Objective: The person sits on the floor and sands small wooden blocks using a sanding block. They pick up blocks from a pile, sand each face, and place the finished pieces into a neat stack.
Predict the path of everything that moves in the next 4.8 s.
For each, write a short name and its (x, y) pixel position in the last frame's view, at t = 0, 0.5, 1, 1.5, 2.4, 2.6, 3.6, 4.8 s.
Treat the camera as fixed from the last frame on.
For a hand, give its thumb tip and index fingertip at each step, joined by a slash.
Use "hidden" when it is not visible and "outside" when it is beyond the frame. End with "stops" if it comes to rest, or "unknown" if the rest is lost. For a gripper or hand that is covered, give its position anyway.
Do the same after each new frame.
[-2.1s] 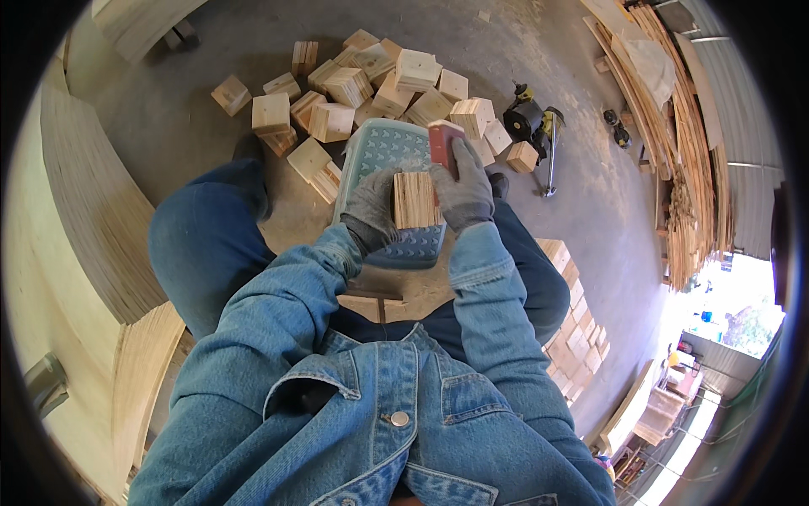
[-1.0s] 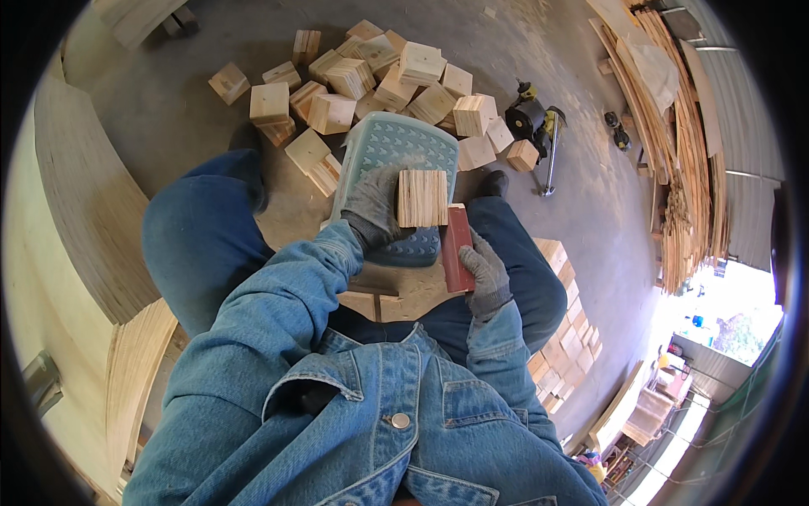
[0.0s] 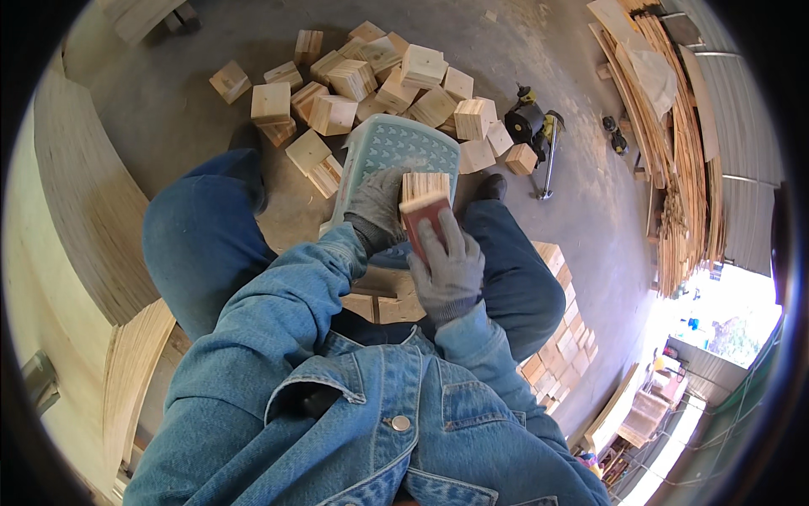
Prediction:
layered wooden block: (425, 188) (427, 176) (412, 200) (426, 194) (422, 195) (416, 199) (421, 198) (426, 194)
red sanding block: (426, 224) (420, 203) (428, 148) (426, 241) (437, 233) (445, 175) (455, 144) (421, 237)
right hand: (415, 258)/(424, 221) (406, 238)/(415, 199) (420, 185)/(432, 150) (416, 275)/(423, 239) (428, 268)/(436, 232) (435, 209)/(448, 172) (444, 175)/(460, 143) (414, 276)/(420, 240)

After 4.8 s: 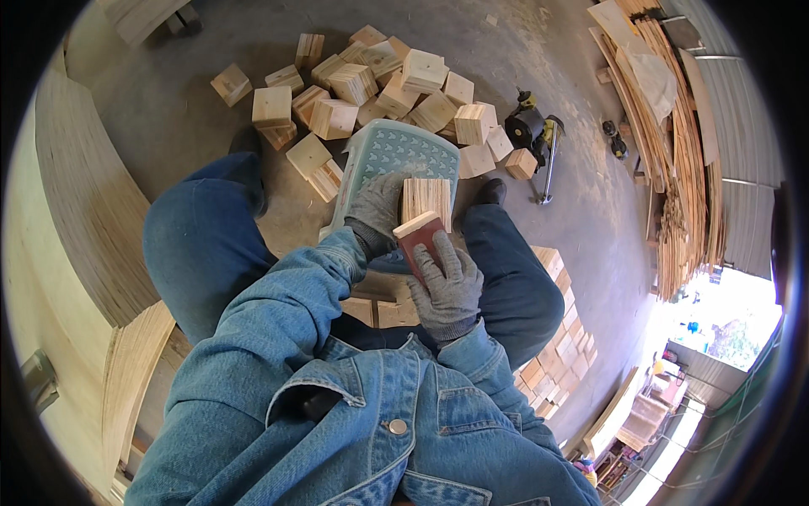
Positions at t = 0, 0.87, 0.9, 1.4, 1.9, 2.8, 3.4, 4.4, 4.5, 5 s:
layered wooden block: (426, 200) (422, 203) (419, 203) (425, 175) (421, 172) (426, 176) (428, 174) (426, 178) (428, 170) (409, 182)
red sanding block: (421, 243) (456, 218) (455, 217) (457, 214) (433, 213) (431, 218) (438, 208) (426, 225) (425, 200) (430, 177)
left hand: (418, 223)/(410, 178) (415, 238)/(395, 172) (417, 239)/(394, 173) (416, 230)/(401, 171) (416, 207)/(401, 144) (423, 205)/(410, 155) stops
right hand: (414, 281)/(419, 246) (450, 219)/(461, 197) (449, 218)/(460, 196) (453, 221)/(467, 199) (424, 248)/(440, 213) (421, 253)/(430, 218) (426, 242)/(436, 208) (418, 261)/(425, 229) (418, 238)/(426, 205) (420, 217)/(432, 181)

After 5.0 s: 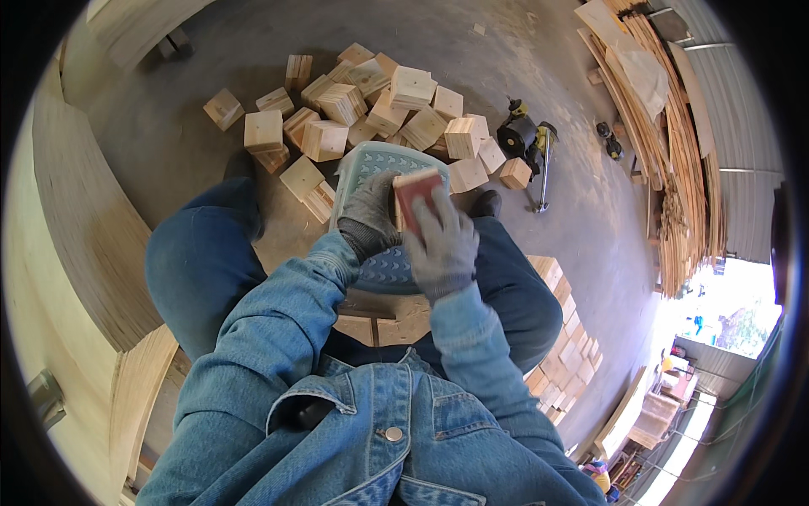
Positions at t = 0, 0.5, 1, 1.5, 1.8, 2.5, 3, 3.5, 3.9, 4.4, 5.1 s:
layered wooden block: (399, 202) (400, 204) (417, 196) (400, 211) (418, 186) (410, 202) (414, 204) (412, 203) (416, 203) (418, 203) (419, 192)
red sanding block: (418, 197) (418, 171) (422, 240) (407, 141) (418, 218) (444, 166) (446, 207) (449, 219) (446, 195) (451, 250) (453, 206)
right hand: (411, 238)/(420, 202) (413, 205)/(421, 173) (412, 277)/(419, 243) (397, 173)/(408, 142) (407, 255)/(416, 219) (431, 196)/(447, 166) (432, 237)/(444, 202) (433, 247)/(451, 214) (440, 207)/(459, 179) (456, 244)/(457, 228) (452, 213)/(460, 192)

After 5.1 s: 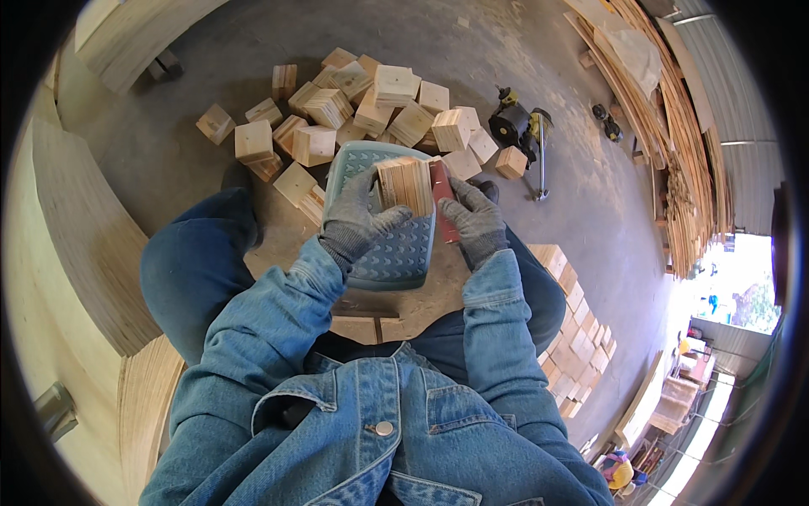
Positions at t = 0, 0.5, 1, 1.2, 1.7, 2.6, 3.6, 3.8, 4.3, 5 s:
layered wooden block: (404, 186) (401, 195) (403, 200) (403, 201) (407, 202) (408, 203) (412, 193) (408, 190) (394, 203) (405, 201)
red sanding block: (442, 197) (444, 233) (442, 222) (432, 217) (437, 181) (439, 201) (417, 234) (413, 225) (412, 182) (430, 148)
left hand: (404, 213)/(379, 172) (404, 236)/(386, 203) (398, 234)/(376, 169) (405, 230)/(387, 174) (403, 229)/(388, 175) stops
right hand: (440, 204)/(449, 183) (440, 241)/(451, 219) (433, 247)/(453, 214) (420, 246)/(437, 212) (434, 186)/(448, 167) (435, 208)/(451, 182) (406, 265)/(414, 230) (404, 261)/(410, 227) (403, 217)/(412, 182) (421, 176)/(438, 146)

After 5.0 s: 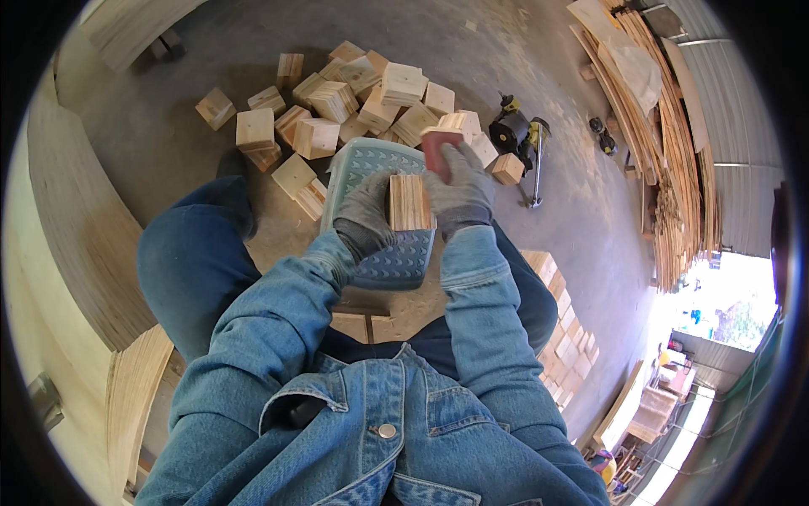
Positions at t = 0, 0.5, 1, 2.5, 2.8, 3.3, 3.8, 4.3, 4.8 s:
layered wooden block: (410, 202) (409, 202) (413, 211) (360, 163) (336, 158) (407, 225) (403, 254) (417, 244) (591, 295)
red sanding block: (441, 153) (444, 207) (450, 229) (442, 202) (398, 207) (426, 246) stops
left hand: (409, 225)/(397, 176) (405, 239)/(389, 180) (399, 242)/(384, 194) (362, 186)/(352, 158) (324, 168)/(328, 154) (382, 246)/(403, 200) (362, 242)/(388, 211) (366, 259)/(382, 217) (449, 222)/(454, 167)
right hand: (429, 179)/(448, 152) (436, 220)/(456, 194) (439, 244)/(459, 217) (425, 218)/(452, 198) (393, 226)/(417, 194) (468, 252)/(466, 209) (410, 316)/(455, 231) (421, 308)/(467, 226) (590, 323)/(602, 283)

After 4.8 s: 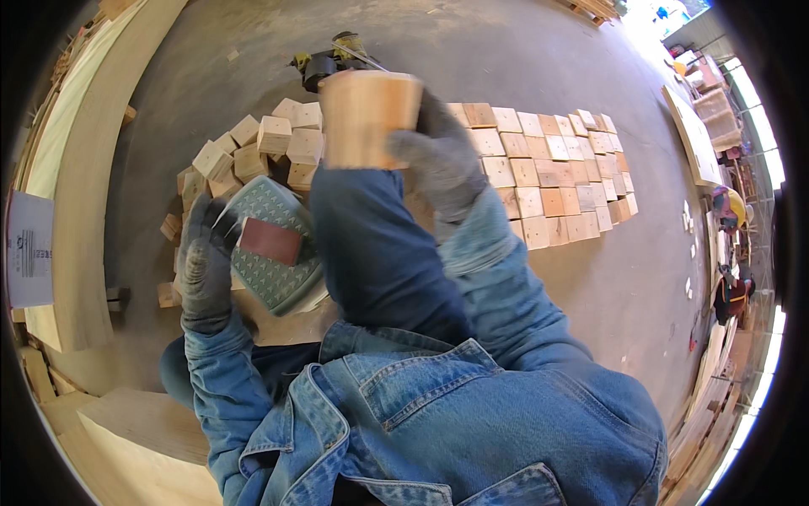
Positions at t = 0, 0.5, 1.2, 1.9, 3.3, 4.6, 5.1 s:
layered wooden block: (369, 120) (484, 279) (475, 273) (475, 263) (478, 241) (412, 236) (412, 236)
red sanding block: (269, 242) (269, 242) (269, 242) (269, 242) (269, 242) (269, 242) (251, 238)
left hand: (197, 250)/(208, 201) (207, 275)/(215, 258) (224, 273)/(226, 261) (234, 275)/(234, 265) (244, 274)/(243, 265) (222, 270)/(221, 259) (227, 274)/(224, 264)
right hand: (387, 142)/(389, 90) (487, 282)/(484, 286) (484, 276)/(464, 284) (491, 268)/(468, 281) (477, 248)/(468, 258) (269, 212)/(268, 172) (260, 251)/(254, 215)

